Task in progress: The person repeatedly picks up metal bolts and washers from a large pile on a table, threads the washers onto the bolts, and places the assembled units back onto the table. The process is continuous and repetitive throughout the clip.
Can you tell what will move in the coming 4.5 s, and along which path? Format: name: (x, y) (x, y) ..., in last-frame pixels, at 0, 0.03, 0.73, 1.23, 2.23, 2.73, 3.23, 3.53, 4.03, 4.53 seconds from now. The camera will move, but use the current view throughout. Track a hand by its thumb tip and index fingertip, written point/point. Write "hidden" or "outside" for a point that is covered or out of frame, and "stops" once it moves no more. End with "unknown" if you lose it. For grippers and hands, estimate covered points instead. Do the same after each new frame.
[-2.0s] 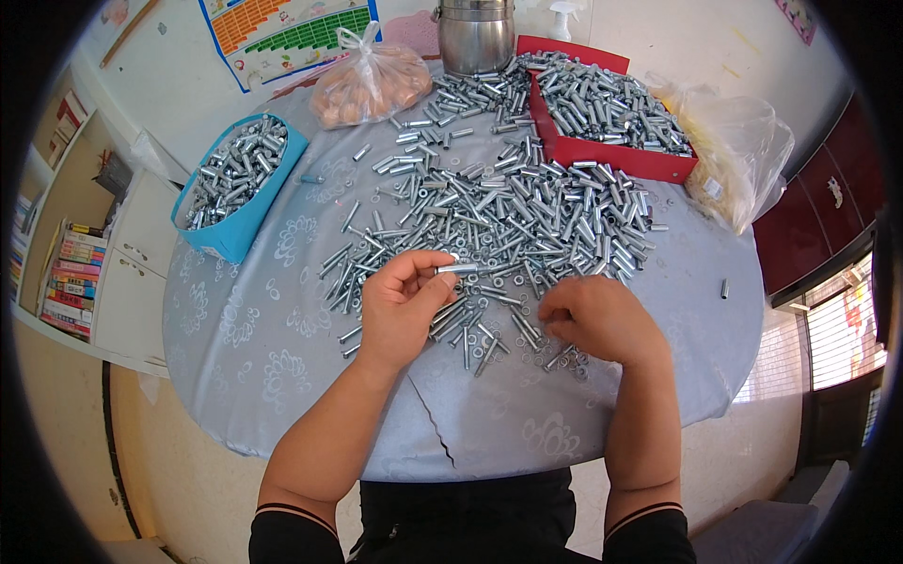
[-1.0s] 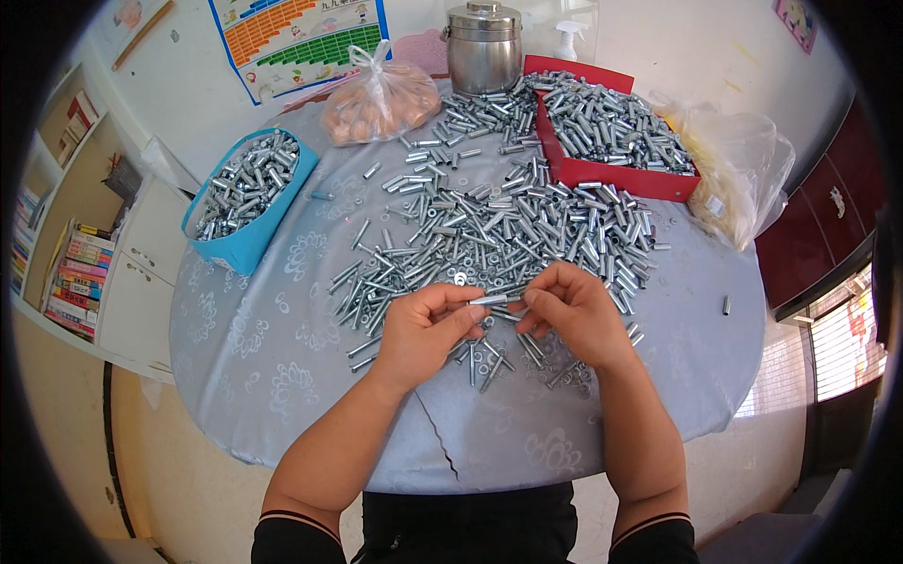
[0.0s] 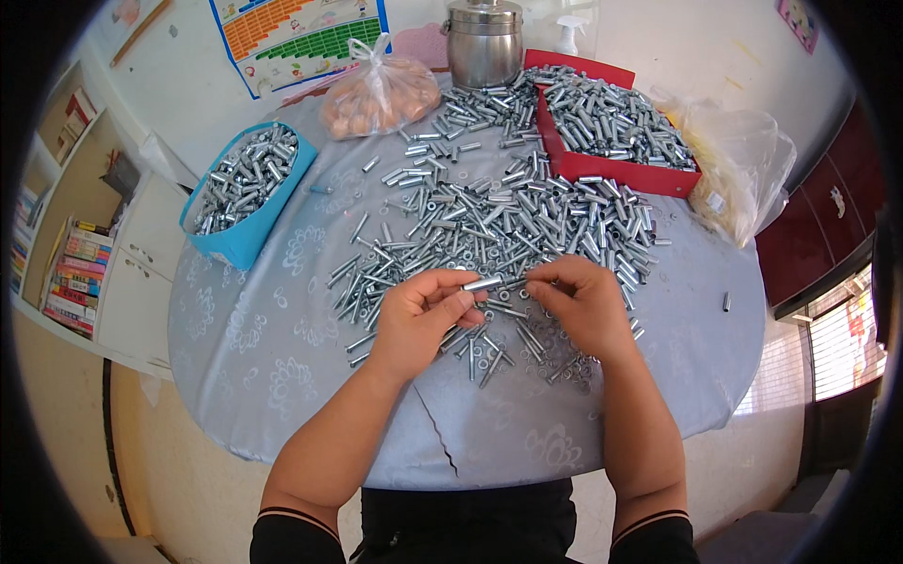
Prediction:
small hex nut: hidden hidden hidden hidden hidden (529, 269) (513, 282) (515, 287) stops
right hand: (531, 289)/(529, 277) (535, 293)/(531, 282) (526, 292)/(528, 284) (524, 290)/(523, 283) (543, 293)/(541, 282) (533, 279)/(532, 273) (519, 287)/(517, 276) (520, 290)/(519, 295) (520, 291)/(520, 281) (512, 300)/(517, 289)

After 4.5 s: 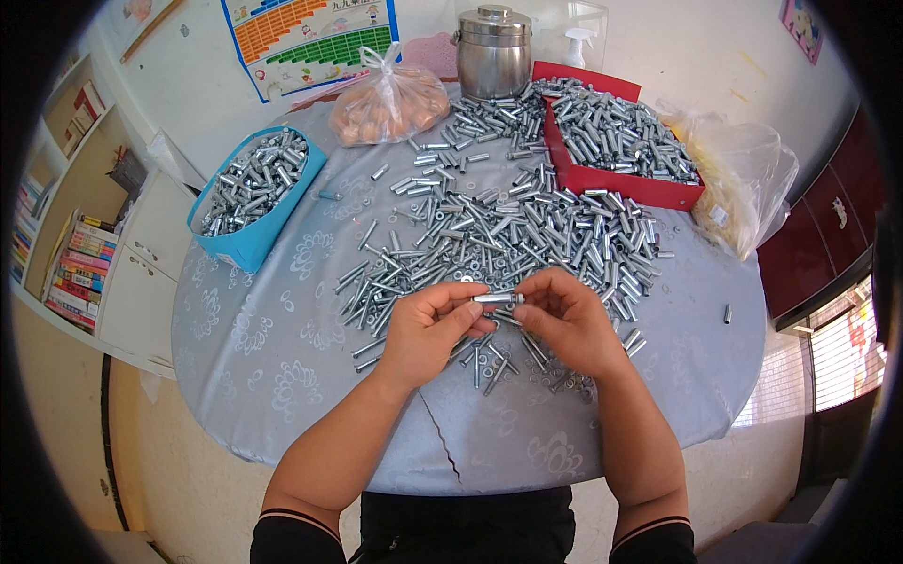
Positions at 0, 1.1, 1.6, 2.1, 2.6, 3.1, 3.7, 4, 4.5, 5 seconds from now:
silver bolt with sleeve: (494, 298) (494, 300) (500, 297) (519, 332) hidden hidden hidden hidden hidden hidden
left hand: (474, 305)/(485, 288) (476, 309)/(485, 290) (481, 312)/(489, 293) (455, 288)/(456, 262) (437, 279)/(439, 260) (442, 282)/(446, 270) (461, 312)/(460, 301) (456, 335)/(452, 324) (461, 346)/(451, 331) (465, 346)/(456, 334)
right hand: (517, 310)/(522, 299) (521, 299)/(518, 298) (525, 295)/(521, 301) (537, 322)/(534, 320) (603, 244)/(584, 227) (540, 315)/(541, 308) (543, 298)/(546, 293) (602, 250)/(601, 254) (615, 252)/(616, 245) (588, 277)/(586, 260)

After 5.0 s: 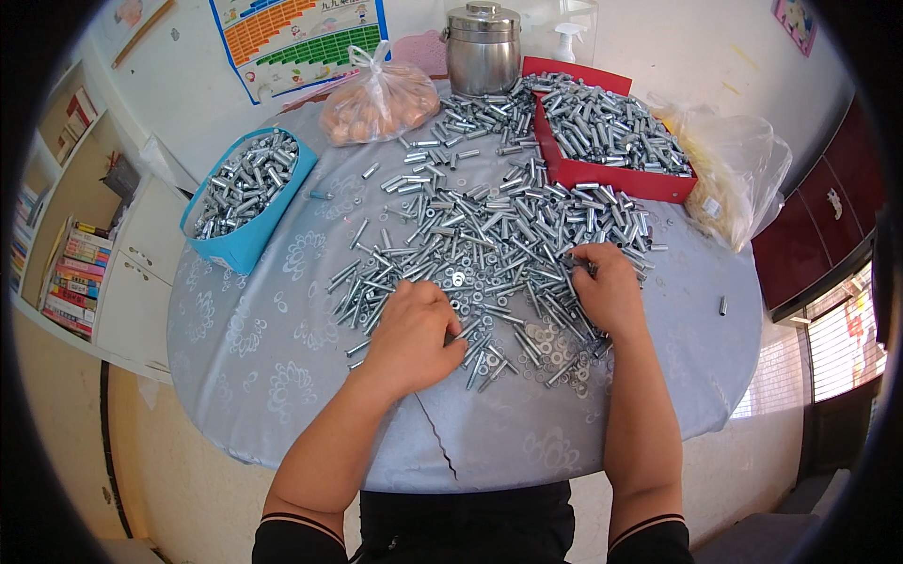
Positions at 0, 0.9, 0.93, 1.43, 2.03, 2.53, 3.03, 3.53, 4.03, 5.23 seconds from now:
silver threaded bolt: (466, 330) (459, 278) (460, 276) (474, 286) (474, 277) (481, 285) (479, 288) (478, 290) (477, 297) (465, 291)
silver metal sleeve: (577, 262) (517, 285) (516, 284) (506, 284) (536, 272) (545, 262) (530, 269) (506, 284) (491, 296) (475, 291)
left hand: (458, 343)/(449, 331) (447, 289)/(456, 276) (448, 290)/(458, 275) (457, 298)/(470, 283) (453, 288)/(461, 273) (460, 295)/(470, 280) unknown
right hand: (581, 271)/(579, 255) (526, 300)/(522, 281) (526, 299)/(522, 280) (523, 294)/(515, 273) (540, 283)/(544, 272) (552, 267)/(543, 261) (541, 269)/(537, 259) (525, 286)/(516, 271) (515, 299)/(515, 289) (520, 329)/(523, 323)

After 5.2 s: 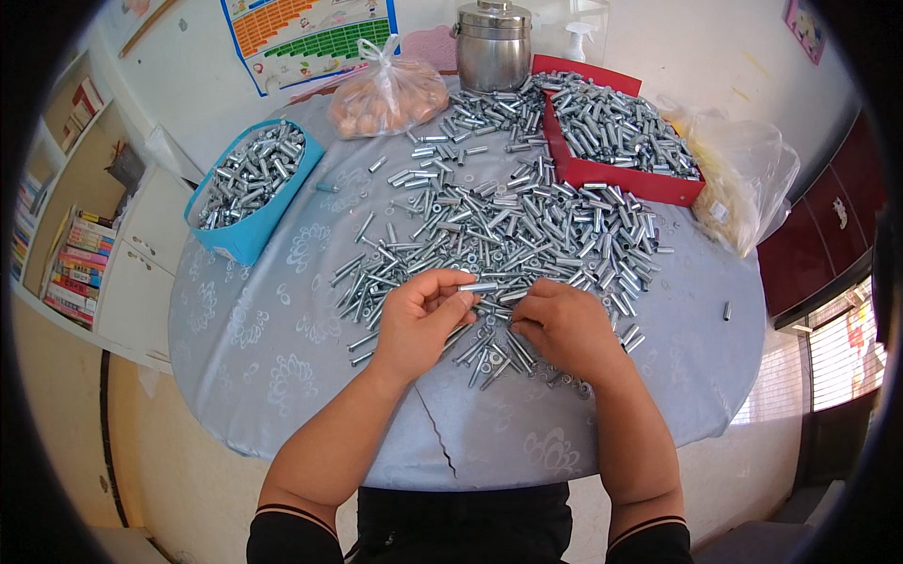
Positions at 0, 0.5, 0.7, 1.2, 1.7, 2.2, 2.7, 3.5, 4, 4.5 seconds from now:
silver threaded bolt: (470, 288) (478, 292) (483, 297) (487, 300) (471, 284) (473, 285) (474, 285) (481, 292) (461, 275) (453, 268)
silver metal sleeve: (480, 288) (487, 291) (492, 295) (495, 298) (479, 283) (482, 284) (482, 283) (490, 292) (470, 273) (460, 265)
left hand: (466, 296)/(473, 279) (472, 303)/(478, 282) (475, 306)/(482, 288) (479, 308)/(486, 292) (464, 293)/(471, 275) (466, 295)/(473, 275) (468, 295)/(475, 276) (474, 301)/(482, 285) (456, 285)/(462, 268) (444, 278)/(450, 260)
right hand: (524, 327)/(527, 321) (539, 293)/(538, 293) (533, 294)/(533, 292) (520, 309)/(519, 292) (528, 329)/(526, 323) (521, 321)/(522, 312) (523, 306)/(526, 301) (519, 298)/(520, 286) (514, 310)/(511, 297) (493, 321)/(490, 308)

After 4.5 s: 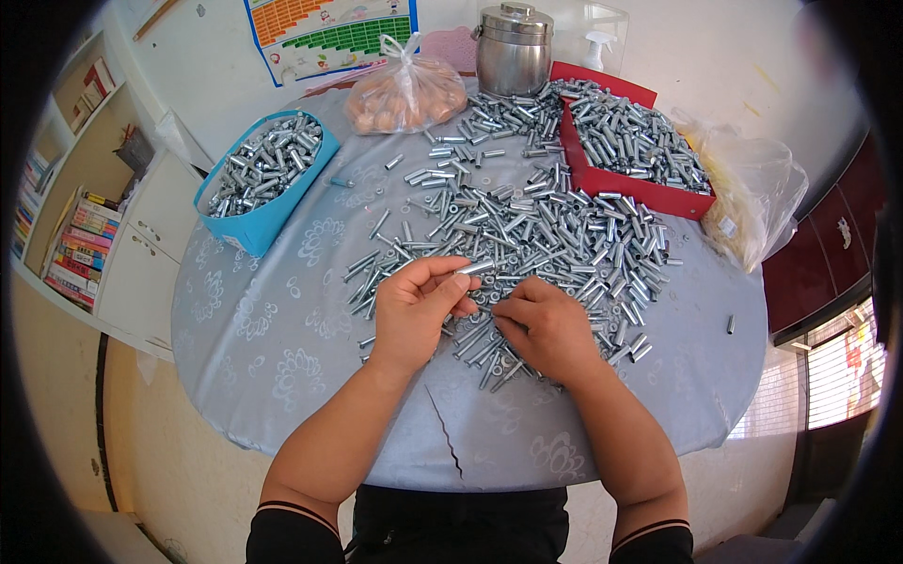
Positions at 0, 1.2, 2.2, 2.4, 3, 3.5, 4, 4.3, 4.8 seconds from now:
silver threaded bolt: (470, 269) (499, 300) (498, 295) (499, 295) (499, 297) (499, 298) (507, 312) hidden hidden
silver metal sleeve: (477, 266) (506, 300) (505, 296) (507, 295) (506, 297) (506, 298) (515, 309) hidden hidden
left hand: (461, 279)/(467, 262) (489, 309)/(499, 292) stops
right hand: (506, 324)/(503, 311) (538, 288)/(534, 306) (534, 295)/(533, 294) (533, 295)/(533, 294) (536, 289)/(530, 293) (533, 301)/(532, 294) (537, 304)/(533, 303) (576, 264)/(560, 244) (605, 249)/(586, 240)

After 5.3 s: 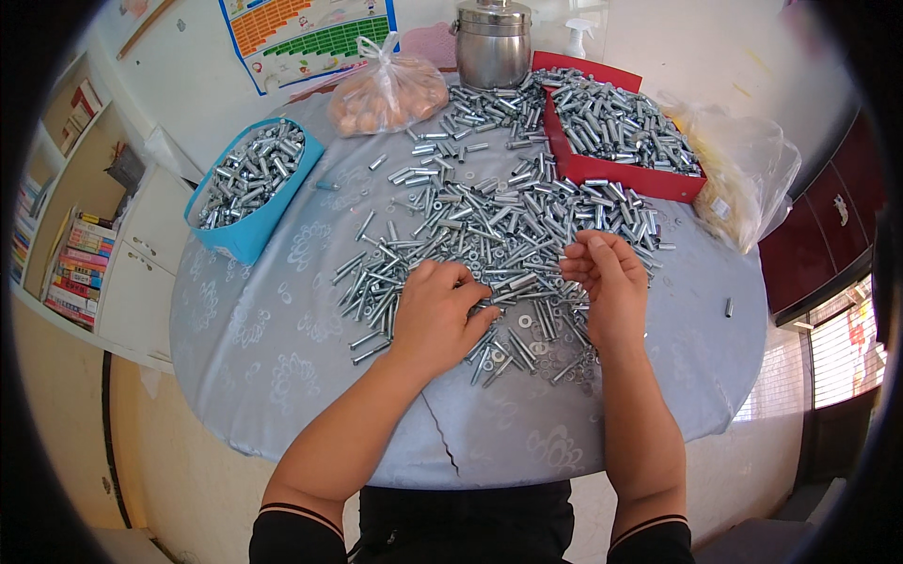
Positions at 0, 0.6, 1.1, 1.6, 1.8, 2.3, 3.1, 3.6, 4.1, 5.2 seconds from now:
silver threaded bolt: hidden (471, 282) (470, 275) (472, 278) (479, 284) (484, 286) (484, 290) (481, 288) (475, 288) (487, 292)
silver metal sleeve: hidden (524, 280) (524, 274) (513, 285) (509, 288) (504, 285) (499, 287) (492, 286) (484, 288) (496, 290)
left hand: (493, 311)/(486, 296) (457, 288)/(457, 276) (452, 281)/(450, 265) (454, 285)/(454, 266) (463, 291)/(464, 274) (469, 295)/(473, 278) (483, 301)/(486, 281) (475, 298)/(482, 276) (469, 296)/(476, 277) (477, 302)/(484, 283)
right hand: (596, 239)/(579, 237) (541, 283)/(541, 269) (533, 287)/(535, 272) (525, 296)/(526, 279) (524, 300)/(523, 281) (521, 299)/(520, 280) (525, 294)/(523, 285) (522, 298)/(523, 289) (533, 327)/(532, 316) (526, 291)/(526, 284)

